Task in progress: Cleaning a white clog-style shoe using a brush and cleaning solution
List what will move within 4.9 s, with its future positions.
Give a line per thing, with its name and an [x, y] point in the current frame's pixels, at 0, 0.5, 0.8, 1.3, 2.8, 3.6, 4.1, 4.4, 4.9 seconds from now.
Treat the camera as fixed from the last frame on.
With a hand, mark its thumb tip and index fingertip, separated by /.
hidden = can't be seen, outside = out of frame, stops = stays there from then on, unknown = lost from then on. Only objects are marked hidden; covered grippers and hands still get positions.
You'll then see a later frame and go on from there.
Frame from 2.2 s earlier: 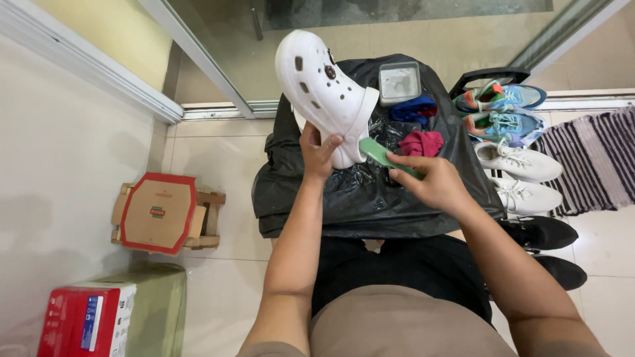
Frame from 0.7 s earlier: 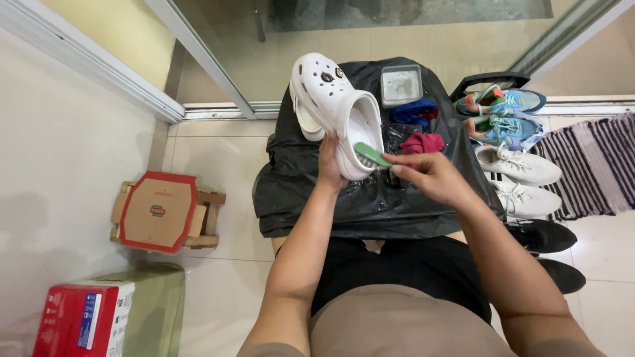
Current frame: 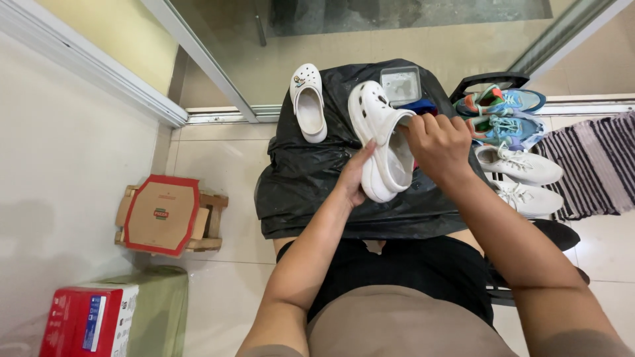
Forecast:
white clog with donut and drink charms: [382, 139] [379, 138] [381, 136] [366, 135] [326, 128] [339, 125] [346, 127] [342, 128] [336, 126]
green scrub brush: [390, 137] [395, 126] [400, 125] [393, 123] [401, 144] [376, 174] stops
pink cloth: [416, 146] [416, 146] [416, 146] [416, 146] [416, 146] [409, 140] [424, 130] [417, 130] [398, 122]
left hand: [373, 141]/[382, 141] [366, 132]/[383, 135] [370, 133]/[382, 135] [357, 132]/[369, 132] [313, 126]/[332, 126] [320, 137]/[338, 134] [323, 136]/[346, 136] [318, 139]/[342, 138] [311, 140]/[336, 136]
right hand: [409, 118]/[416, 120] [409, 126]/[421, 140] [412, 124]/[428, 134] [409, 124]/[426, 137] [411, 158]/[419, 167] [410, 164]/[420, 133] [425, 146]/[419, 125] [417, 123]/[420, 132] [389, 122]/[394, 109]

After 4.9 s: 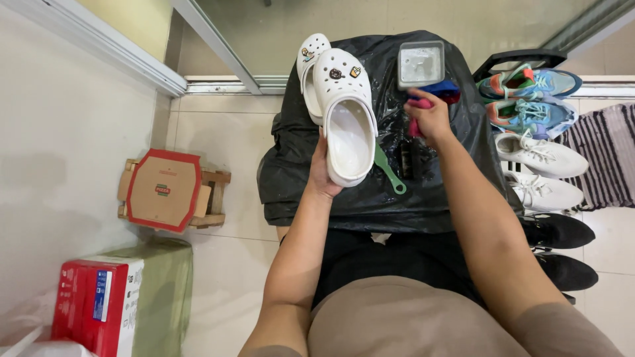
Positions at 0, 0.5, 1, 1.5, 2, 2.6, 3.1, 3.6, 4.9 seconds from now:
white clog with donut and drink charms: [346, 113] [352, 113] [349, 115] [357, 115] [371, 116] [387, 98] [390, 97] [414, 106] [401, 116]
pink cloth: [417, 112] [399, 128] [418, 114] [423, 132] [423, 132] hidden hidden hidden hidden
blue and red cloth: [440, 91] [440, 91] [440, 91] [433, 98] [451, 94] [427, 111] [424, 115] hidden [369, 141]
left hand: [318, 128]/[345, 124] [323, 127]/[349, 125] [321, 130]/[348, 127] [340, 150]/[358, 120] [342, 156]/[352, 136] [378, 132]/[387, 123] [392, 132]/[382, 107] [382, 149]/[395, 130] [378, 148]/[368, 132]
right hand: [403, 108]/[410, 92] [394, 95]/[394, 106] [413, 122]/[416, 109] [441, 108]/[461, 79] [489, 65]/[475, 71] [428, 118]/[441, 114] [427, 121]/[414, 128] [446, 137]/[430, 129] [427, 136]/[421, 147]

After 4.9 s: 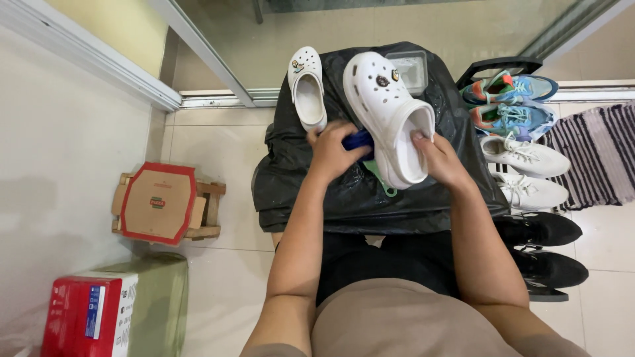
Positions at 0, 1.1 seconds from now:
white clog with donut and drink charms: [389, 119] [387, 146]
blue and red cloth: [358, 143] [393, 91]
left hand: [368, 151]/[358, 136] [387, 71]/[387, 38]

